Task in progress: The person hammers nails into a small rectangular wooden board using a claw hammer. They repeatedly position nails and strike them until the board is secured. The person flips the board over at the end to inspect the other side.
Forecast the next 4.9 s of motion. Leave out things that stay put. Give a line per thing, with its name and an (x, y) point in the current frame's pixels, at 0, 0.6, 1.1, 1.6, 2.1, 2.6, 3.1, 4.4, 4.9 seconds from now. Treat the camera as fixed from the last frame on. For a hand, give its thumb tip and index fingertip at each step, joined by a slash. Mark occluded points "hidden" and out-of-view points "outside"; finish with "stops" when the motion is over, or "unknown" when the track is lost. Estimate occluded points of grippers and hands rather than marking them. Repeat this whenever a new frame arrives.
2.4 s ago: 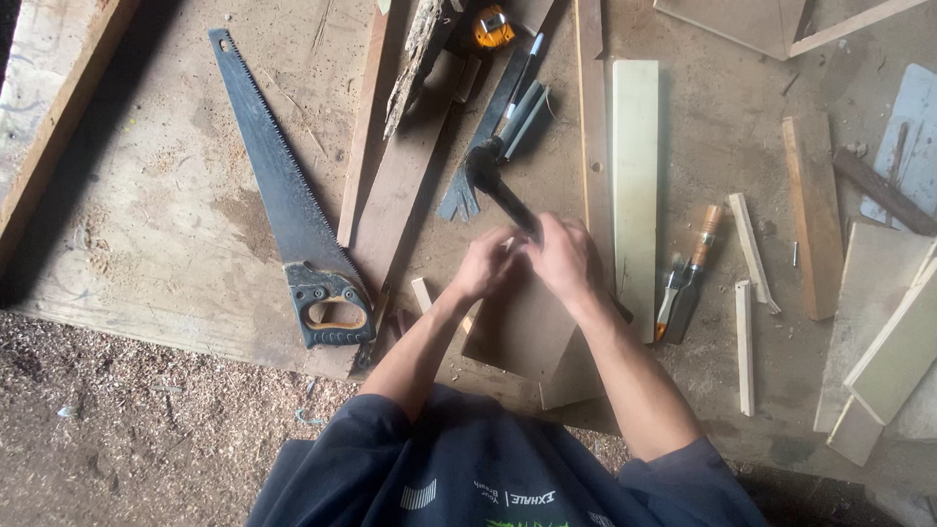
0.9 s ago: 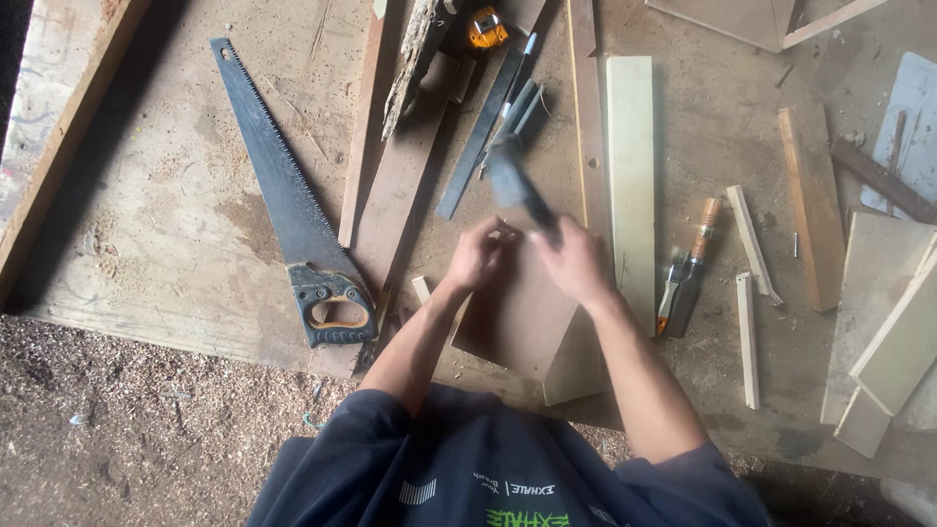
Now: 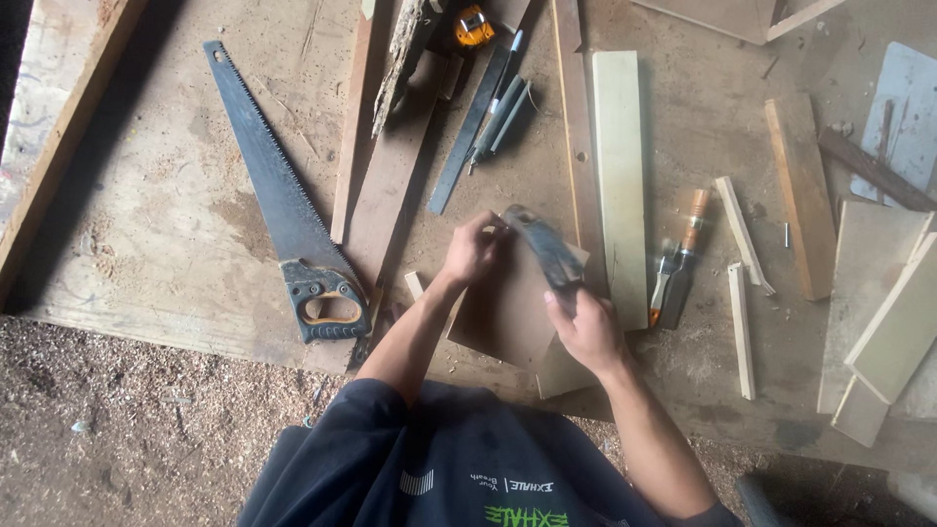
claw hammer: (558, 278) (551, 273) (563, 277) (563, 276) (549, 272) (548, 272) (559, 273) (535, 269) (544, 266)
small rectangular wooden board: (512, 305) (514, 301) (513, 298) (514, 297) (517, 296) (519, 294) (518, 292) (525, 290) (526, 287)
right hand: (548, 297)/(554, 291) (544, 292)/(552, 298) (553, 302)/(561, 301) (550, 300)/(557, 312) (543, 294)/(557, 304) (543, 297)/(551, 309) (544, 296)/(550, 295) (532, 297)/(545, 305) (543, 296)/(554, 306)

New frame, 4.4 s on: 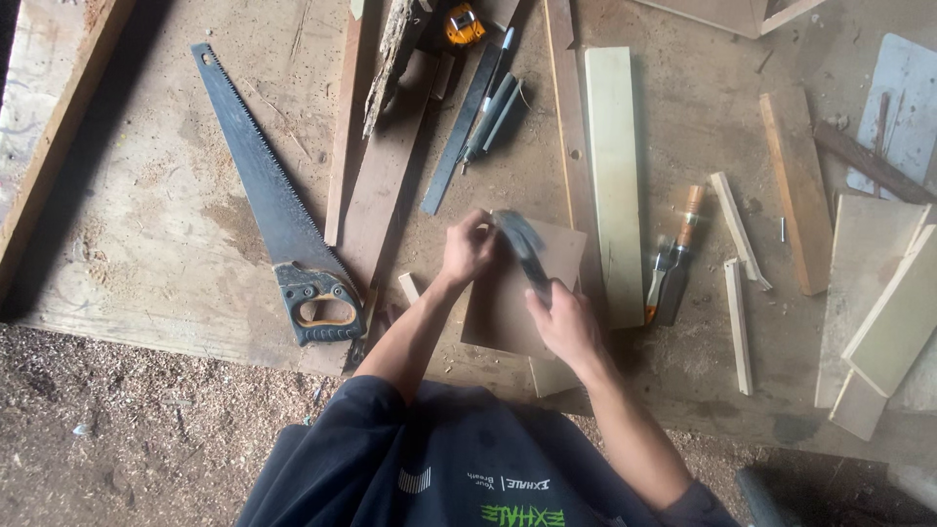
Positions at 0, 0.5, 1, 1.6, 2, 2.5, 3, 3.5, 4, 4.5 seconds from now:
claw hammer: (533, 269) (542, 266) (557, 275) (538, 272) (540, 272) (559, 276) (554, 277) (552, 277) (575, 281) (571, 266)
right hand: (530, 298)/(543, 305) (541, 296)/(551, 306) (542, 298)/(552, 301) (535, 301)/(545, 304) (533, 298)/(543, 302) (541, 297)/(553, 307) (541, 299)/(552, 307) (539, 301)/(550, 302) (581, 291)/(593, 280) (581, 279)/(592, 265)

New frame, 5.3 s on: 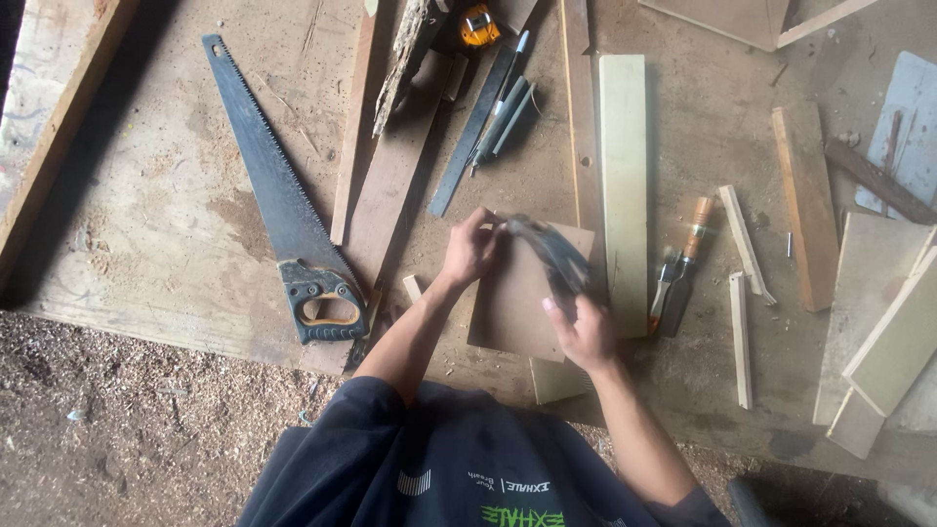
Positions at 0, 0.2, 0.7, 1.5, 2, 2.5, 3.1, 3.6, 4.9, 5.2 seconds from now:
claw hammer: (561, 281) (547, 279) (548, 275) (556, 273) (547, 274) (555, 276) (542, 274) (566, 273) (602, 290) (600, 290)
left hand: (497, 226)/(497, 220) (494, 227)/(497, 221) (497, 227)/(498, 222) (500, 226)/(499, 223) (502, 226)/(501, 224) (497, 226)/(497, 222) (493, 219)/(494, 217) (491, 222)/(489, 221) (508, 230)/(480, 201) (508, 231)/(495, 203)
right hand: (552, 305)/(555, 302) (540, 301)/(549, 301) (543, 300)/(551, 304) (544, 293)/(556, 297) (539, 296)/(551, 307) (540, 297)/(550, 299) (537, 300)/(545, 314) (548, 294)/(557, 307) (562, 304)/(580, 306) (563, 305)/(581, 303)

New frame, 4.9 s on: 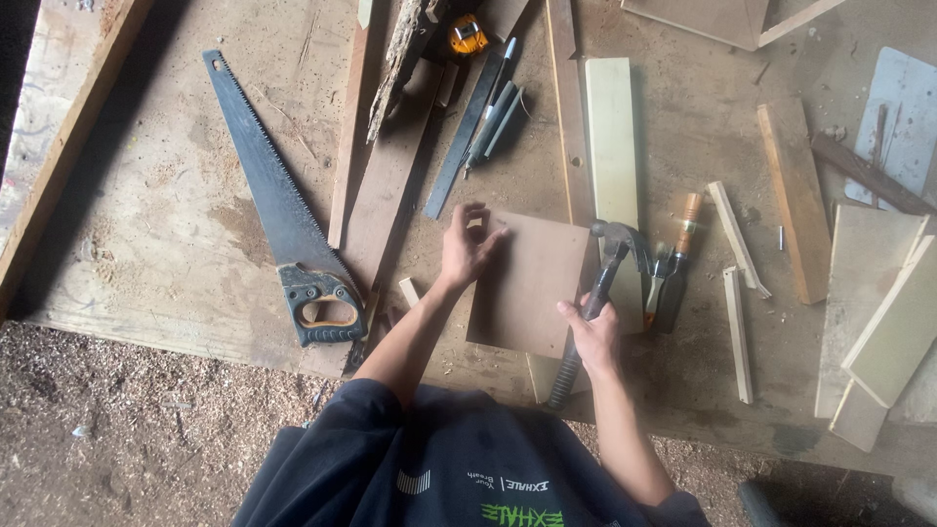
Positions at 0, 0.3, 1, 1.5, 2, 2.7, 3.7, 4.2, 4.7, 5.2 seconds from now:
claw hammer: (600, 290) (598, 290) (599, 287) (595, 289) (598, 295) (552, 281) (549, 278) (561, 268) (546, 262) (548, 257)
small rectangular wooden board: (529, 284) (528, 284) (530, 282) (528, 282) (537, 273) (547, 271) (552, 264) stops
left hand: (505, 231)/(477, 203) (505, 232)/(492, 205) (508, 225)/(500, 204) (506, 230)/(496, 206) (513, 221)/(501, 195) (524, 218)/(511, 192) stops
right hand: (560, 305)/(579, 307) (561, 305)/(580, 303) (562, 303)/(581, 303) (560, 304)/(577, 305) (570, 308)/(567, 299) (531, 291)/(528, 287) (527, 291)/(526, 288) (545, 289)/(555, 284) (540, 288)/(550, 279) (545, 291)/(557, 275)

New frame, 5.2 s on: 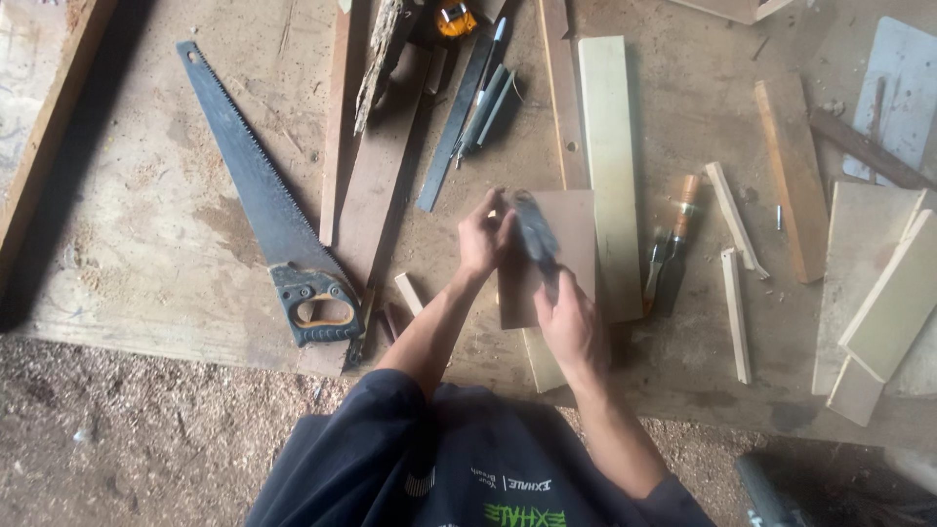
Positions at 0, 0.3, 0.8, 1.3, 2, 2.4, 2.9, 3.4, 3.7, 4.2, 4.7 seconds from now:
claw hammer: (543, 258) (566, 266) (557, 262) (547, 263) (581, 265) (568, 280) (550, 277) (560, 269) (565, 285) (556, 277) (542, 279)
left hand: (512, 216)/(501, 191) (515, 215)/(501, 193) (516, 217)/(501, 192) (510, 215)/(499, 190) (509, 218)/(498, 196) (512, 223)/(497, 193) (511, 235)/(495, 195) (505, 232)/(493, 197) stops
right hand: (542, 292)/(553, 275) (551, 287)/(561, 284) (546, 291)/(554, 288) (539, 292)/(547, 282) (557, 287)/(570, 286) (552, 290)/(543, 277) (538, 292)/(525, 286) (543, 293)/(553, 279) (544, 300)/(553, 289) (541, 300)/(548, 290) (527, 292)/(520, 288)

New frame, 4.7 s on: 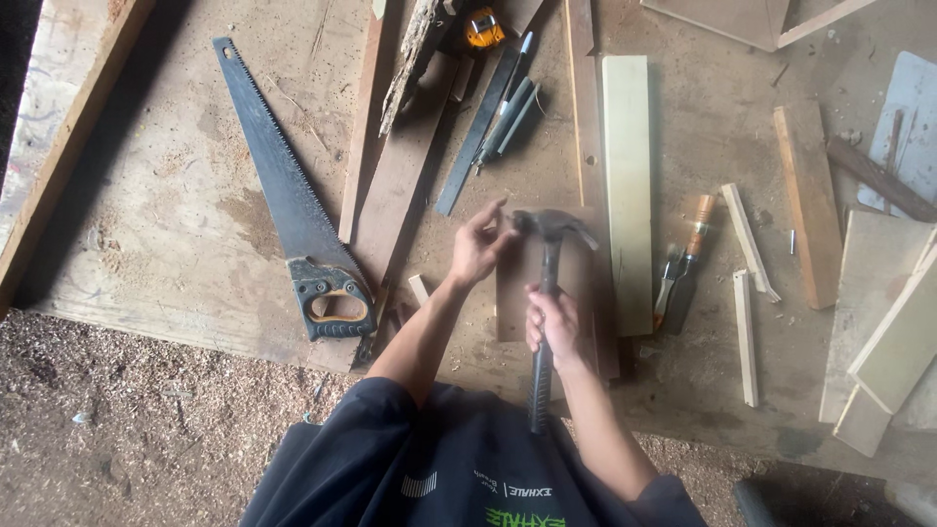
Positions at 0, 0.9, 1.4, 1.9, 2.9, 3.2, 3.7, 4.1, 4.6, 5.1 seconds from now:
claw hammer: (549, 283) (600, 297) (559, 292) (567, 302) (565, 310) (563, 308) (556, 291) (567, 309) (561, 292) (580, 322)
small rectangular wooden board: (545, 274) (547, 289) stops
short wooden block: hidden (469, 223) (473, 200) stops
left hand: (513, 232)/(502, 196) (525, 240)/(524, 211) (525, 238)/(525, 206) (519, 234)/(524, 225) (532, 242)/(545, 225) (530, 239)/(546, 226) (531, 242)/(546, 224) (529, 235)/(549, 220) (521, 242)/(549, 225) (528, 238)/(542, 225)
right hand: (534, 295)/(527, 290) (576, 321)/(579, 310) (548, 316)/(556, 309) (566, 324)/(577, 309) (565, 331)/(582, 308) (566, 327)/(580, 308) (565, 330)/(575, 315) (570, 330)/(590, 309) (573, 328)/(586, 307) (574, 328)/(583, 318)

